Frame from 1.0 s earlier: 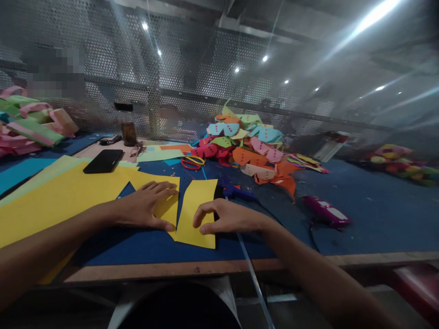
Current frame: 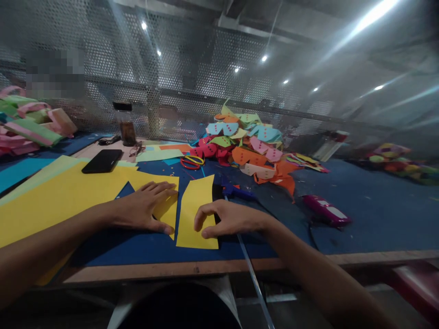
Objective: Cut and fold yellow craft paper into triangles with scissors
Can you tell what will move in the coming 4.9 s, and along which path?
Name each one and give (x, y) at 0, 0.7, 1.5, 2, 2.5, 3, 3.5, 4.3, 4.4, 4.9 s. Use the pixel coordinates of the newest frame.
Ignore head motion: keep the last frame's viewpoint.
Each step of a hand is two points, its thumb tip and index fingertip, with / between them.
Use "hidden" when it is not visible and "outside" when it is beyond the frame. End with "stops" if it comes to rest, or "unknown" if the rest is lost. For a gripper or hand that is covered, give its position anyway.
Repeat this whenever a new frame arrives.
small yellow paper piece: (197, 212) hidden (168, 129) (164, 134) (162, 145) (155, 143) stops
left hand: (169, 233)/(179, 191) (174, 189)/(181, 173) (169, 193)/(178, 190) (165, 195)/(178, 199) (167, 196)/(176, 201) (169, 197)/(176, 202) (166, 197)/(175, 203) stops
right hand: (203, 236)/(196, 232) (183, 207)/(178, 203) (187, 124)/(183, 123) (170, 127)/(173, 126) (177, 148)/(178, 142) (168, 164)/(169, 151) (169, 156)/(171, 152) (169, 163)/(171, 160) (170, 163)/(171, 159) (174, 161)/(171, 163)

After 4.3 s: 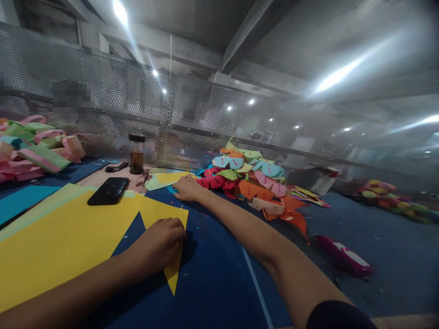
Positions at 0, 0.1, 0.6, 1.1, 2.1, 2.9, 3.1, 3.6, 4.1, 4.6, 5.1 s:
blue paper rectangle: (171, 189) (171, 189) (171, 189) (171, 189) (170, 189) (164, 179) (167, 172) (191, 193) (201, 213) (207, 215) (214, 225)
left hand: (176, 238)/(183, 246) (176, 238)/(183, 246) (175, 239)/(184, 246) (174, 238)/(184, 246) (177, 238)/(185, 244) (175, 239)/(185, 244) (178, 238)/(186, 244) (170, 204)/(176, 189) (168, 201)/(170, 201) (169, 199)/(167, 201) (172, 198)/(167, 203)
right hand: (175, 194)/(176, 190) (176, 194)/(176, 190) (180, 192)/(176, 193) (178, 194)/(174, 186) (177, 194)/(177, 189) (183, 178)/(182, 178) (190, 171)/(189, 171) (199, 187)/(198, 185) (191, 210)/(187, 199) (192, 192)/(186, 186) (200, 179)/(200, 184)

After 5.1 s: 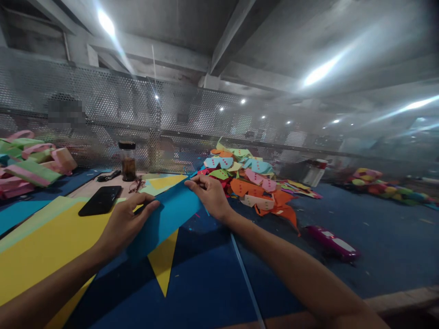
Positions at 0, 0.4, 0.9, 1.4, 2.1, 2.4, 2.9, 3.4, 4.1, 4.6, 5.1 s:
blue paper rectangle: (165, 218) (151, 202) (153, 207) (153, 207) (150, 205) (158, 212) (174, 242) (168, 259) (155, 240) stops
red and yellow scissors: (191, 194) (191, 194) (191, 194) (189, 195) (194, 183) (209, 186) (242, 201) (232, 215) (226, 219) (226, 218) (225, 223)
left hand: (159, 201)/(155, 207) (146, 190)/(142, 193) (149, 194)/(144, 200) (149, 194)/(144, 202) (148, 191)/(143, 198) (156, 197)/(148, 206) (177, 213)/(172, 213) (186, 211)/(175, 215) (171, 196)/(163, 200) (167, 194)/(161, 198) (170, 197)/(164, 203)
right hand: (185, 180)/(187, 186) (194, 187)/(192, 188) (203, 205)/(204, 203) (193, 199)/(192, 196) (187, 191)/(190, 193) (193, 186)/(193, 195) (207, 207)/(209, 204) (202, 222)/(205, 217) (213, 229)/(220, 223) (215, 226)/(221, 222) (213, 230)/(222, 228)

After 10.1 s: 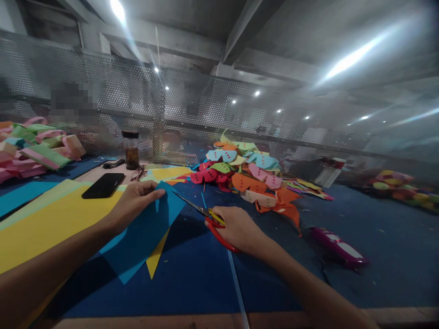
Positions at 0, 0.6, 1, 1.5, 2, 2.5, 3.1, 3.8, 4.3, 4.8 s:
blue paper rectangle: (145, 230) (145, 230) (145, 231) (146, 234) (146, 236) (146, 239) (145, 240) stops
left hand: (170, 191)/(160, 198) (169, 191)/(160, 197) (170, 193)/(160, 199) (172, 195)/(161, 202) (173, 196)/(163, 203) (174, 200)/(164, 205) stops

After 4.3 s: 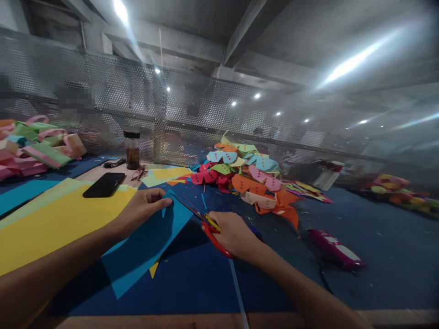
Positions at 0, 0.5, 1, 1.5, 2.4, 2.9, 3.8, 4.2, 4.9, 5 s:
blue paper rectangle: (146, 240) (145, 242) (145, 245) (145, 245) (166, 197) (173, 180) stops
red and yellow scissors: (206, 222) (205, 222) (204, 223) (205, 224) (217, 204) (214, 204) (212, 209) (211, 209) (220, 207) (219, 208)
right hand: (203, 227)/(211, 229) (202, 228)/(210, 229) (202, 228)/(209, 229) (202, 229)/(210, 231) (207, 205)/(221, 214) (206, 209)/(220, 216) (204, 212)/(214, 219) (203, 214)/(213, 220) (204, 206)/(209, 222) (204, 206)/(208, 222)

